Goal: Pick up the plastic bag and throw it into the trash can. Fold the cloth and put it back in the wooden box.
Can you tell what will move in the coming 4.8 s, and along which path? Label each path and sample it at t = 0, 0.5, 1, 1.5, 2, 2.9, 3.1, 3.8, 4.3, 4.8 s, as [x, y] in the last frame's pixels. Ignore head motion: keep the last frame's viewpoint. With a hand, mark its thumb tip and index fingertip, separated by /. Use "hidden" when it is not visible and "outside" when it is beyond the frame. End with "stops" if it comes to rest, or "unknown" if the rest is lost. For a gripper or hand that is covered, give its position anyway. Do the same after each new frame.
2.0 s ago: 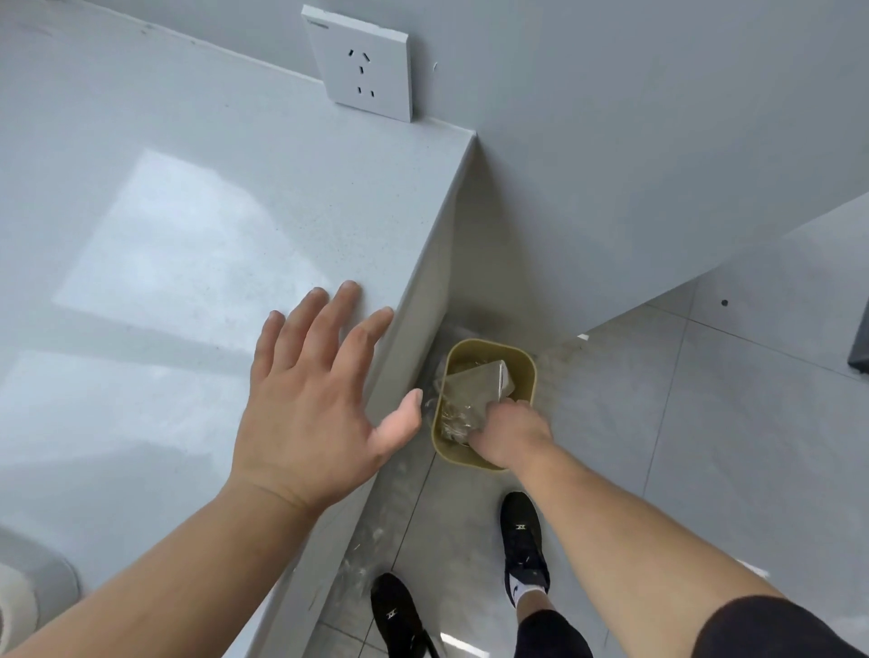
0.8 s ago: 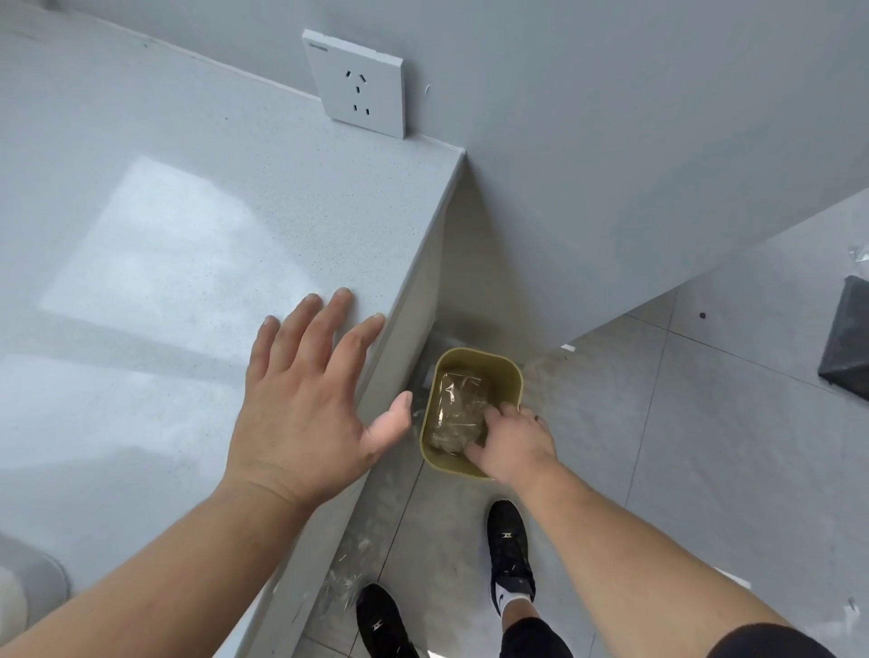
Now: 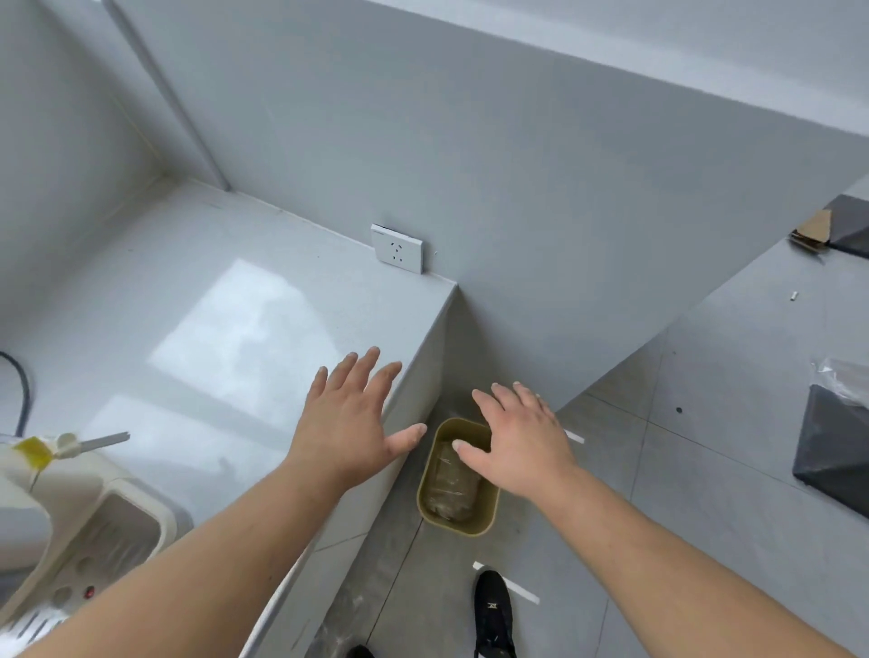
left hand: [425, 420]/[396, 356] [420, 369]/[376, 281] [303, 288]/[217, 167] outside outside outside outside outside unknown
right hand: [455, 437]/[477, 387] [448, 361]/[473, 289] [340, 262]/[367, 154] outside outside outside outside unknown

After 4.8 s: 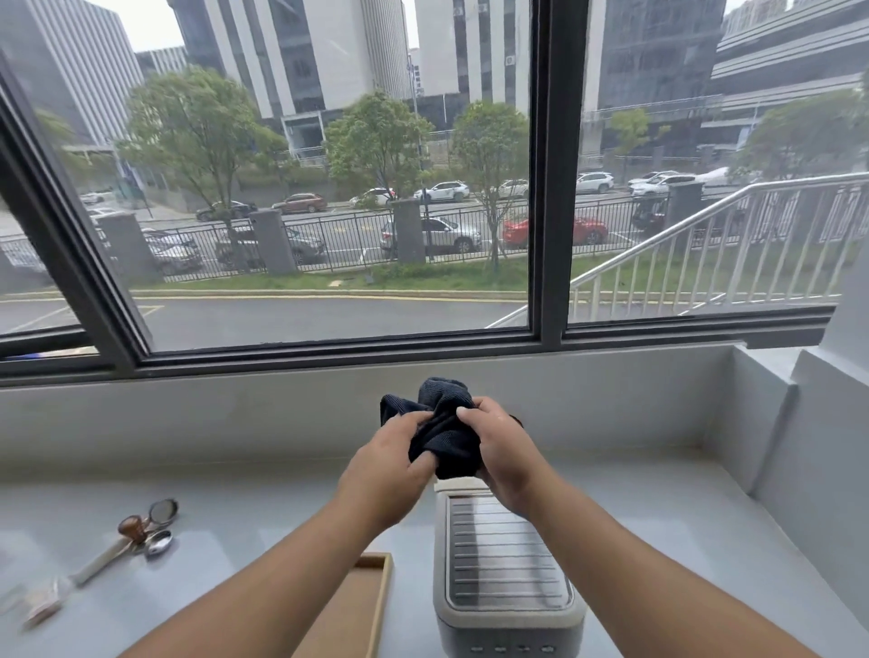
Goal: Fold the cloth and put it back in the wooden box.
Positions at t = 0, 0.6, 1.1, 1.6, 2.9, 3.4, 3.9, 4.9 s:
dark navy cloth: [441, 427] [328, 461] [229, 466] [210, 452] [282, 447] [296, 446] [285, 428] [260, 446]
left hand: [436, 449]/[438, 413] [307, 397]/[324, 397] [253, 405]/[263, 415] [213, 395]/[209, 418] [244, 398]/[264, 413] [230, 421]/[230, 413] [227, 421]/[226, 429] [273, 451]/[282, 437]
right hand: [460, 412]/[449, 410] [346, 453]/[363, 422] [254, 505]/[277, 434] [244, 408]/[242, 423] [319, 374]/[299, 415] [354, 424]/[389, 387] [360, 401]/[358, 405] [264, 374]/[260, 383]

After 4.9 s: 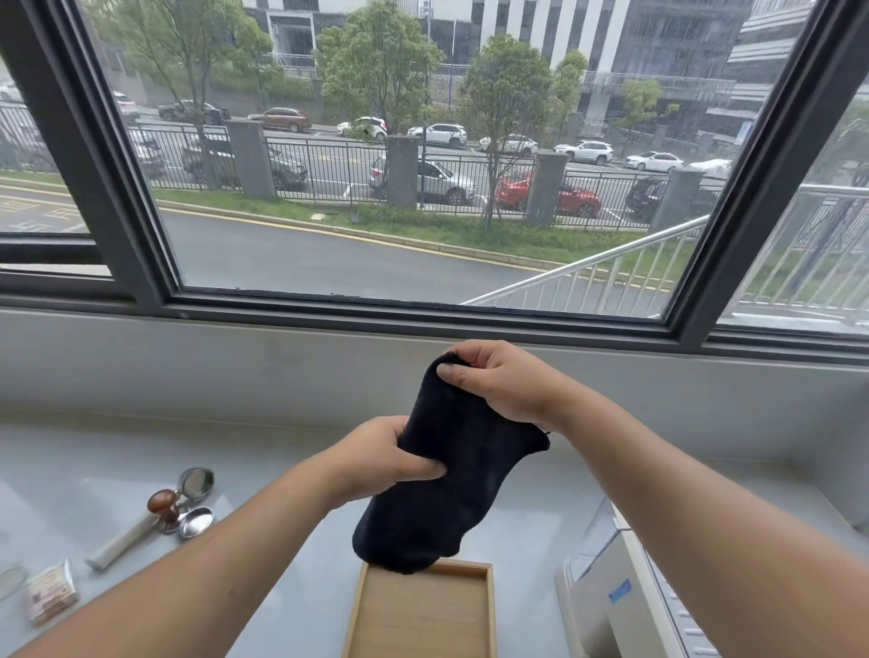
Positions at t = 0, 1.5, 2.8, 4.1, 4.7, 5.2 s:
dark navy cloth: [441, 468] [450, 466] [445, 437] [432, 531] [419, 616] [416, 639]
left hand: [443, 469]/[448, 449] [418, 436]/[431, 419] [413, 411]/[440, 401] [409, 504]/[409, 492] [398, 593]/[395, 580] [392, 615]/[388, 598]
right hand: [440, 364]/[431, 376] [472, 434]/[454, 417] [485, 408]/[461, 406] [459, 528]/[456, 524] [449, 615]/[442, 604] [452, 637]/[456, 633]

